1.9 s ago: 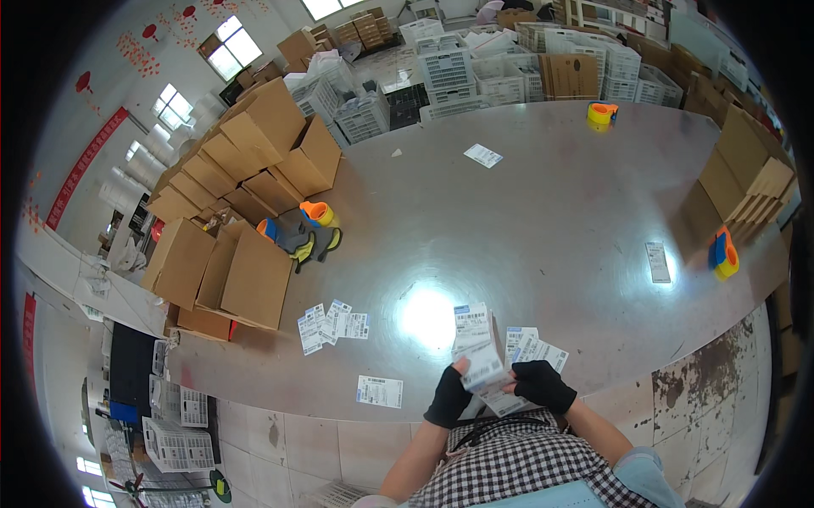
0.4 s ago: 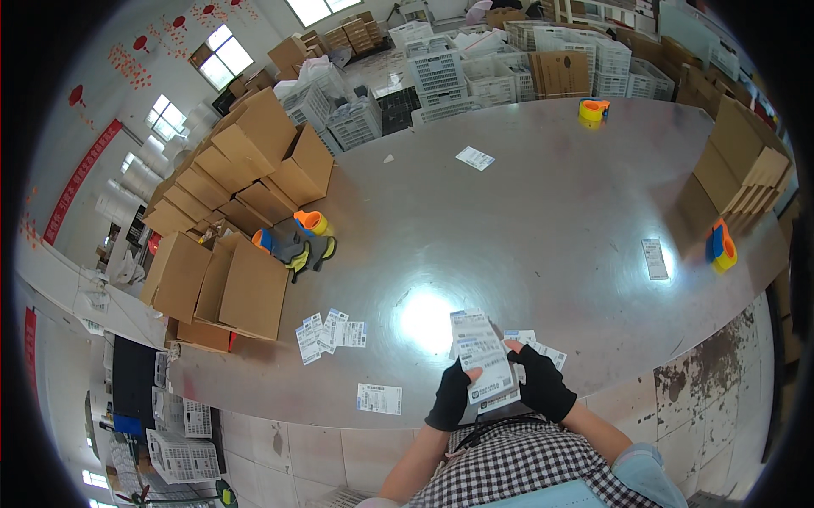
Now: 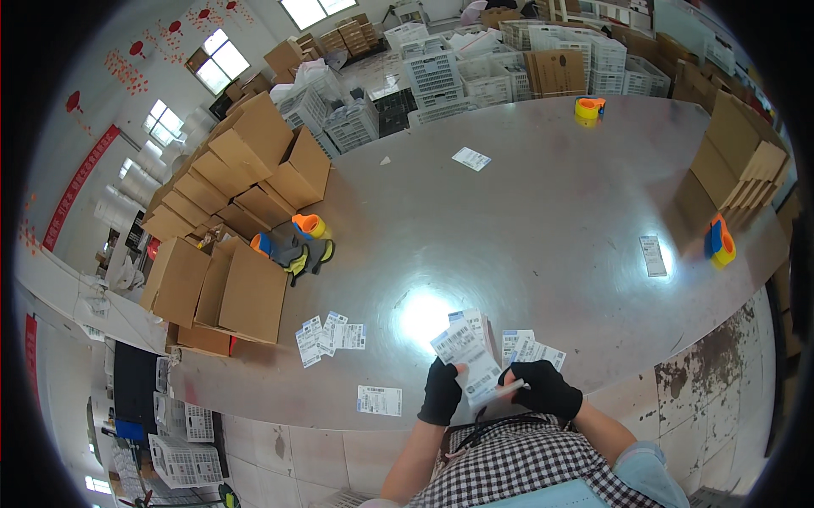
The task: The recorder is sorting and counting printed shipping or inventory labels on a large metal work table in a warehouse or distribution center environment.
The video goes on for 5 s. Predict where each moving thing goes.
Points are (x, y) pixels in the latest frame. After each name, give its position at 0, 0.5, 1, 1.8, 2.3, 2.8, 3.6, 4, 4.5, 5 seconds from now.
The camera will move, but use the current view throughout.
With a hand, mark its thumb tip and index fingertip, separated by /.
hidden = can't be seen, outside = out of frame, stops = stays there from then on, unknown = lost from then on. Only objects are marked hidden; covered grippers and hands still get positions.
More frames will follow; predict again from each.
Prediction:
stack of printed shipping labels: (476, 364) (491, 382) (490, 374) (487, 379) (483, 372) (491, 372) (481, 372) (484, 373) (477, 372) (491, 382)
left hand: (461, 366)/(466, 347) (448, 364)/(483, 353) (472, 372)/(474, 349) (452, 362)/(476, 350) (472, 368)/(471, 345) (478, 365)/(484, 350) (463, 363)/(466, 341) (464, 361)/(470, 347) (461, 358)/(465, 342) (462, 367)/(480, 356)
right hand: (505, 398)/(508, 385) (494, 386)/(495, 365) (509, 384)/(504, 374) (503, 388)/(497, 369) (512, 393)/(507, 384) (500, 370)/(503, 354) (514, 389)/(509, 385) (512, 394)/(511, 385) (513, 403)/(507, 391) (498, 387)/(497, 365)

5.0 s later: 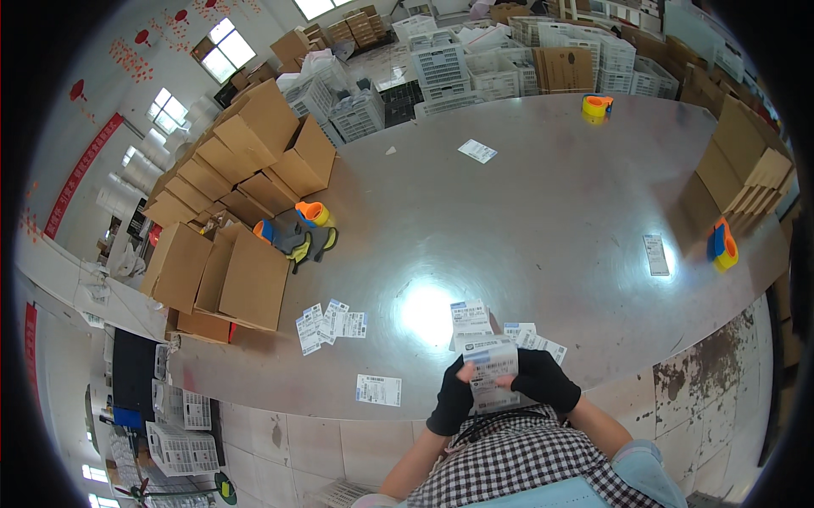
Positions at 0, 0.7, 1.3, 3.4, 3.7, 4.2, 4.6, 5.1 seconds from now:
stack of printed shipping labels: (492, 373) (477, 370) (482, 364) (497, 362) (494, 366) (478, 364) (482, 371) (491, 368)
left hand: (463, 357)/(481, 348) (461, 358)/(464, 334) (453, 355)/(472, 345) (442, 369)/(482, 347) (485, 368)/(487, 351) (463, 360)/(474, 343) (466, 358)/(469, 334) (476, 362)/(486, 345)
right hand: (499, 379)/(498, 357) (510, 400)/(508, 388) (502, 389)/(495, 371) (513, 382)/(514, 372) (506, 363)/(507, 344) (510, 383)/(506, 368) (512, 392)/(508, 381) (502, 370)/(506, 353)

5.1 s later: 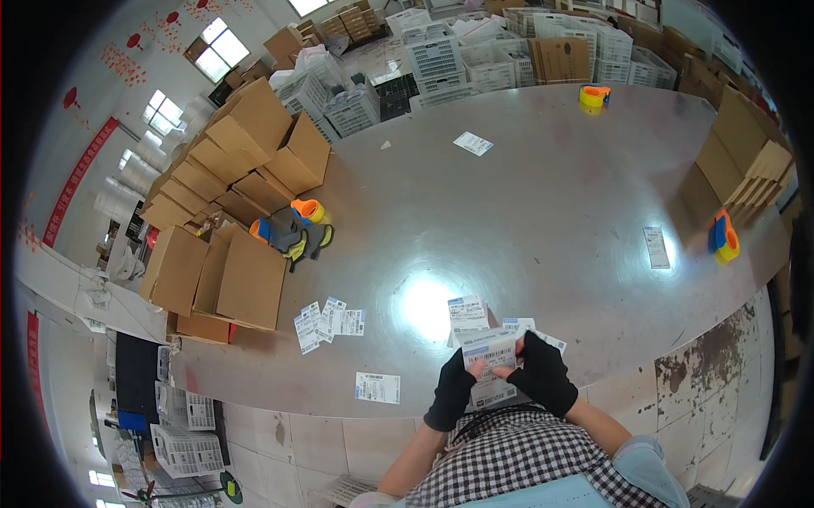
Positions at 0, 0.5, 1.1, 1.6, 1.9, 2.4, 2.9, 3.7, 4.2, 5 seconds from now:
stack of printed shipping labels: (490, 366) (473, 360) (477, 356) (485, 366) (476, 360) (480, 361) (491, 364) (481, 362) stops
left hand: (473, 360)/(484, 343) (457, 354)/(468, 337) (460, 356)/(466, 334) (457, 355)/(475, 343) (462, 353)/(473, 338) (463, 351)/(465, 327) (476, 356)/(484, 343) (467, 355)/(465, 328) (479, 358)/(484, 344) (476, 355)/(470, 331)
right hand: (500, 368)/(505, 350) (507, 384)/(499, 365) (504, 395)/(507, 383) (497, 383)/(496, 369) (509, 379)/(502, 361) (507, 397)/(506, 383) (501, 365)/(504, 346) (509, 395)/(507, 378) (501, 363)/(507, 346) (506, 393)/(503, 374)

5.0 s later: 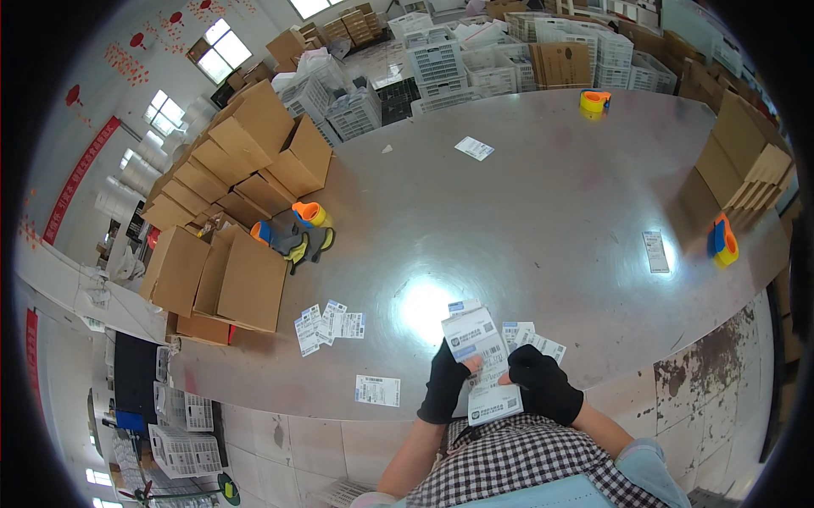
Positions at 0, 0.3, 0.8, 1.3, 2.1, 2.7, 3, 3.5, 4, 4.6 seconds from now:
stack of printed shipping labels: (483, 366) (476, 360) (488, 358) (485, 363) (487, 360) (475, 359) (483, 365) (490, 367) (470, 355) (480, 366)
left hand: (476, 358)/(471, 333) (457, 349)/(456, 327) (485, 358)/(487, 345) (480, 363)/(480, 339) (475, 359)/(484, 346) (461, 357)/(468, 335) (472, 363)/(470, 332) (466, 361)/(479, 345) (445, 353)/(463, 338) (460, 351)/(457, 324)
right hand: (506, 395)/(503, 376) (503, 400)/(503, 385) (495, 370)/(498, 355) (507, 379)/(508, 361) (497, 368)/(510, 355) (510, 388)/(503, 363) (513, 390)/(507, 374) (498, 377)/(512, 364) (509, 386)/(505, 368) (503, 398)/(505, 384)

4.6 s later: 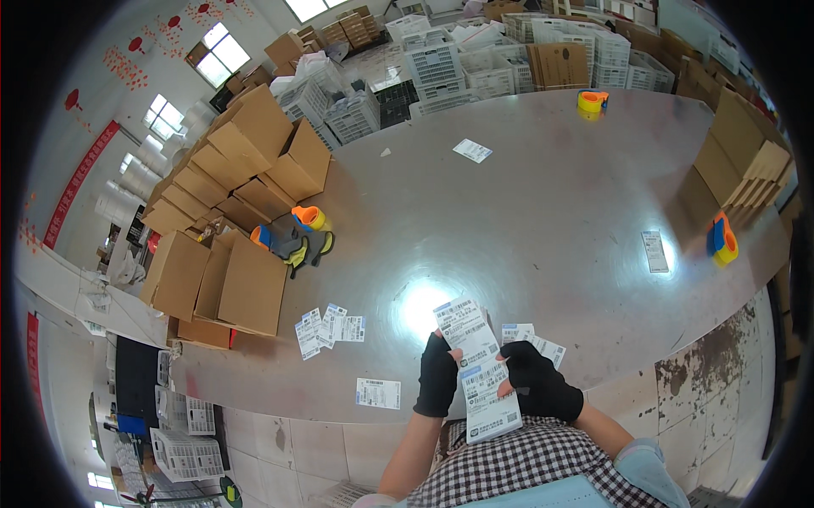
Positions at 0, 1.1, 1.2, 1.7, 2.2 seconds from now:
left hand: (460, 354)/(456, 327) (473, 365)/(474, 341) (482, 368)/(477, 341) (462, 360)/(465, 332) (463, 361)/(471, 344)
right hand: (503, 400)/(504, 386) (509, 382)/(504, 365) (511, 382)/(504, 360) (505, 395)/(506, 381) (498, 385)/(494, 364)

